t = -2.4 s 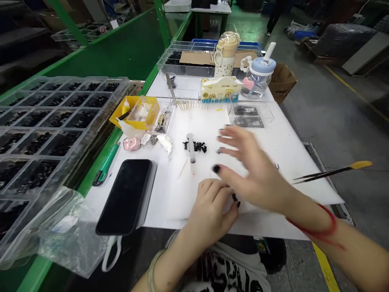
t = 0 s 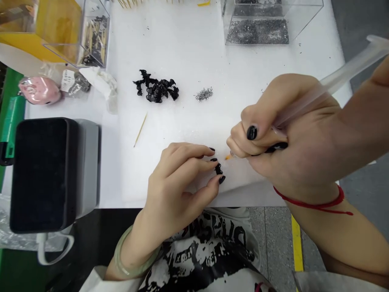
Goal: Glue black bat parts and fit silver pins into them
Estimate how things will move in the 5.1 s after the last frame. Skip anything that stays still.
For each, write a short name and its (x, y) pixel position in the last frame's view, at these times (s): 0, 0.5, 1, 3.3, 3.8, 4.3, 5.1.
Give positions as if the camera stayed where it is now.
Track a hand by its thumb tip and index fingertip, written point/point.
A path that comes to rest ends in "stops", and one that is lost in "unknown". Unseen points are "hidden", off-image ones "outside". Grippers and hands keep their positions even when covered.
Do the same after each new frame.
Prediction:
clear syringe with orange needle: hidden (308, 112) (312, 117) hidden hidden (287, 123) (278, 120)

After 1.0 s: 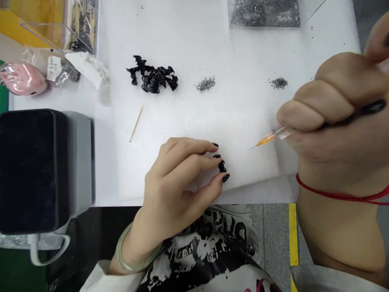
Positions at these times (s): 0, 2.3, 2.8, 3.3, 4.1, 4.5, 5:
clear syringe with orange needle: (328, 107) hidden hidden (301, 114) (291, 110) stops

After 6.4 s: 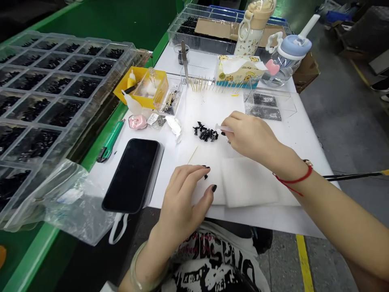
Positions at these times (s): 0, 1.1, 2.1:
clear syringe with orange needle: (226, 128) (297, 166) (292, 156)
small black bat part: hidden (235, 181) (248, 189)
left hand: (207, 184)/(213, 173) (230, 184)/(243, 175) (241, 189)/(250, 186)
right hand: (222, 132)/(222, 129) (283, 157)/(282, 179) (294, 124)/(300, 149)

